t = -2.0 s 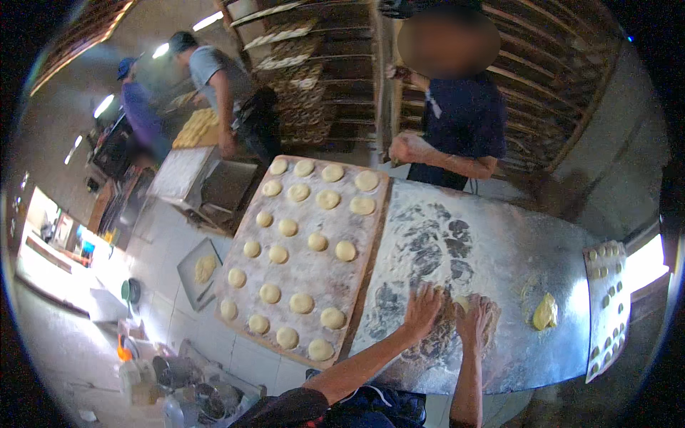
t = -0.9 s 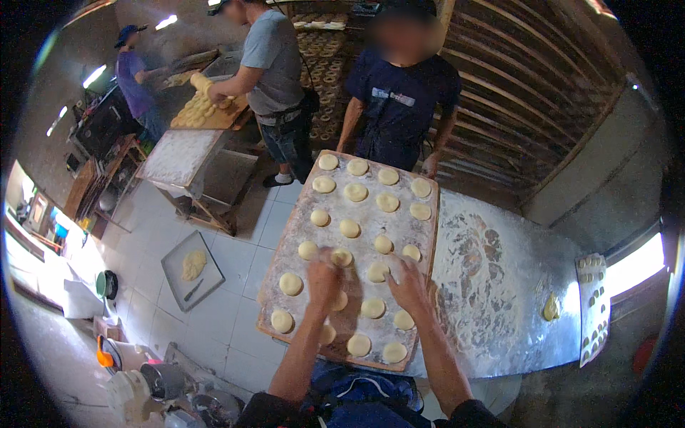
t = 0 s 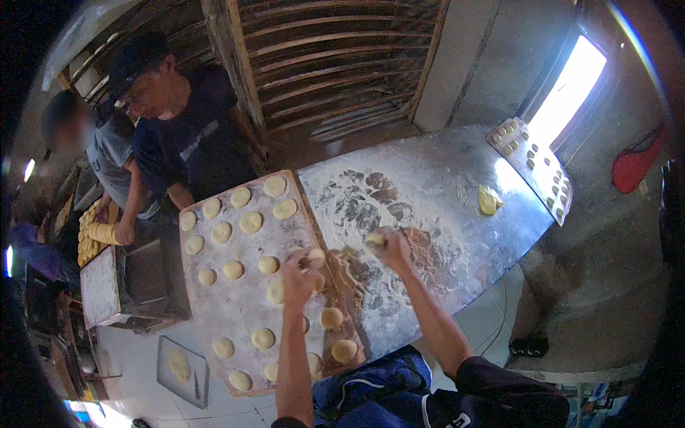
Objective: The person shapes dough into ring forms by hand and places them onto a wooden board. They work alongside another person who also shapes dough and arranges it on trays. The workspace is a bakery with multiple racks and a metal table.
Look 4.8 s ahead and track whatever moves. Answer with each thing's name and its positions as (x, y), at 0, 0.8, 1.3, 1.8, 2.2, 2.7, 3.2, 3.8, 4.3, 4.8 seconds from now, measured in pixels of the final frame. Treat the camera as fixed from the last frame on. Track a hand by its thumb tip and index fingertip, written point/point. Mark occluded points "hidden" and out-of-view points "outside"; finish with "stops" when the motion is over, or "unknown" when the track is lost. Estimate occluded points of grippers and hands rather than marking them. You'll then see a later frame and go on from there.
round dough piece: (315, 258) (339, 244) (322, 264) (214, 314) stops
round dough piece: (376, 242) (390, 230) (360, 249) (240, 308) stops
round dough piece: (269, 264) (269, 264) (269, 264) (269, 264) (271, 258) (328, 243) (362, 237) (356, 244) (298, 243) (265, 253)
round dough piece: (297, 256) (297, 256) (297, 256) (297, 256) (301, 247) (367, 231) (390, 228) (387, 227) (336, 236) (295, 243)
left hand: (317, 263)/(307, 251) (332, 245)/(318, 234) (317, 272)/(305, 260) (213, 306)/(198, 300) (279, 262)/(273, 257) (334, 248)/(318, 233) (353, 236)/(339, 228) (351, 254)/(338, 237) (302, 246)/(292, 238) (233, 267)/(223, 263)
right hand: (364, 249)/(368, 237) (389, 228)/(394, 215) (356, 256)/(359, 240) (249, 292)/(244, 273) (301, 262)/(301, 247) (356, 238)/(363, 228) (389, 237)/(387, 218) (388, 230)/(392, 212) (334, 240)/(337, 226) (280, 249)/(282, 232)

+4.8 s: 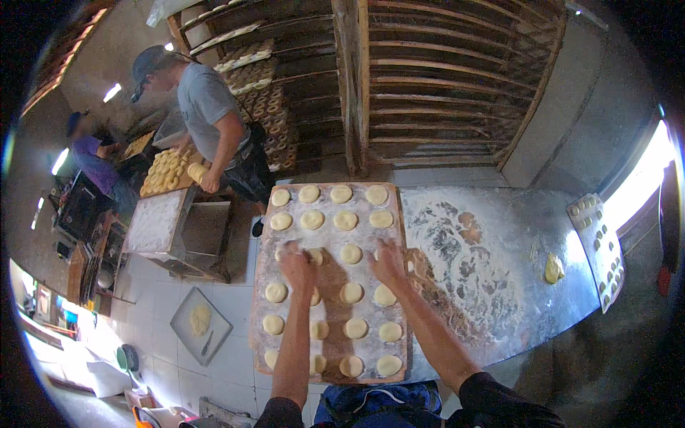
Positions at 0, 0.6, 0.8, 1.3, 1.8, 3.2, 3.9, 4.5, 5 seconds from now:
round dough piece: (281, 255) (291, 255) (350, 259) (449, 276) (452, 273) (277, 257) stops
round dough piece: (314, 257) (310, 265) (407, 268) (479, 282) (479, 278) (311, 250) stops
left hand: (311, 255)/(303, 247) (300, 258)/(291, 252) (358, 264)/(351, 254) (436, 275)/(432, 266) (454, 259)/(450, 240) (278, 263)/(268, 252) (285, 298)/(267, 275) (280, 301)/(264, 287) (352, 324)/(362, 319)
right hand: (364, 254)/(371, 239) (310, 268)/(314, 253) (402, 277)/(409, 263) (472, 293)/(484, 273) (465, 263)/(475, 243) (314, 259)/(324, 237) (317, 290)/(320, 267) (305, 305)/(305, 284) (386, 315)/(358, 293)

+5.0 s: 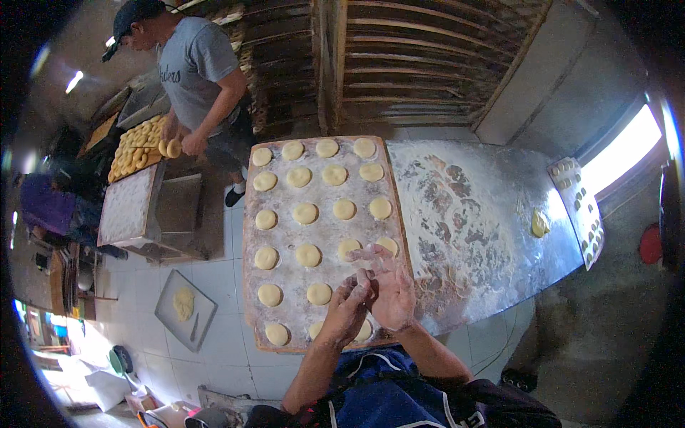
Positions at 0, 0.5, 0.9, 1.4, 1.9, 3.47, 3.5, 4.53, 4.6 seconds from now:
left hand: (362, 281)/(370, 276) (355, 287)/(365, 280) (366, 294)/(380, 286) (367, 311)/(365, 295) (290, 345)/(276, 320) (342, 340)/(336, 314) (340, 344)/(333, 318) (285, 399)/(268, 384) (286, 398)/(270, 383)
right hand: (404, 266)/(369, 246) (385, 282)/(357, 258) (400, 295)/(366, 265) (433, 281)/(418, 259) (435, 274)/(428, 263) (373, 299)/(381, 291) (372, 297)/(378, 290) (404, 305)/(397, 302) (415, 315)/(408, 312)

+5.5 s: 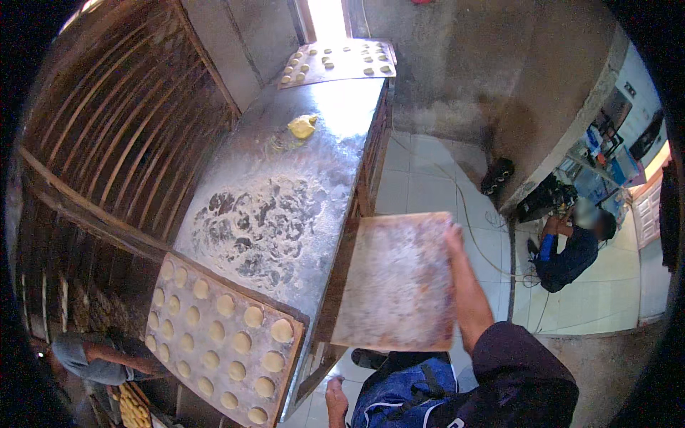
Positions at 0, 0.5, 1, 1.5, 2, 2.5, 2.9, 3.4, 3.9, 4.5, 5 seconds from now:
empty flour-dusted wooden board: (394, 282) (521, 285) (488, 289) (493, 207) (463, 167) (525, 125) (546, 167) (518, 138) (288, 362) (270, 385) (269, 383)
left hand: (337, 380)/(342, 376) (417, 273)/(447, 282) (422, 290)/(431, 288) (409, 260)/(405, 265) (377, 252)/(381, 248) (527, 295)/(526, 257) (561, 275)/(577, 235) (546, 284)/(551, 250) outside outside outside
right hand: (448, 219)/(452, 227) (576, 271)/(577, 269) (453, 395)/(456, 384) (516, 350)/(527, 332) (545, 275)/(561, 264) (494, 191)/(490, 191) (448, 253)/(451, 246) (446, 249)/(444, 242) (389, 277)/(385, 269) (328, 343)/(336, 331) (331, 346)/(335, 335)

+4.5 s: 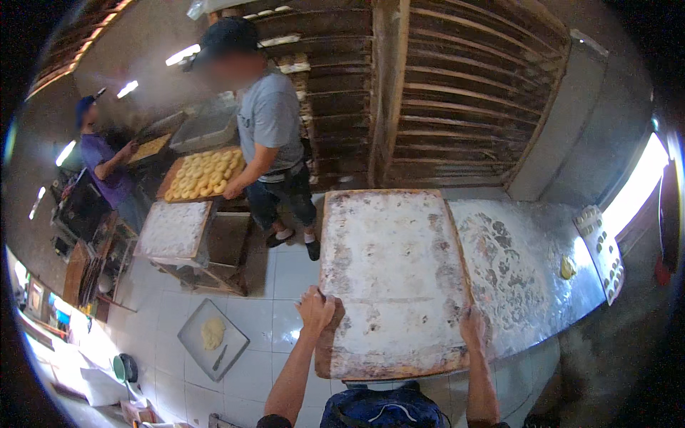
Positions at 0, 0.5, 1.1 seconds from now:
empty flour-dusted wooden board: (392, 280) (396, 278) (406, 240)
left hand: (329, 298)/(317, 291) (332, 304)/(319, 293) (379, 208)/(384, 208)
right hand: (465, 308)/(470, 310) (472, 308)/(476, 308) (399, 201)/(397, 207)

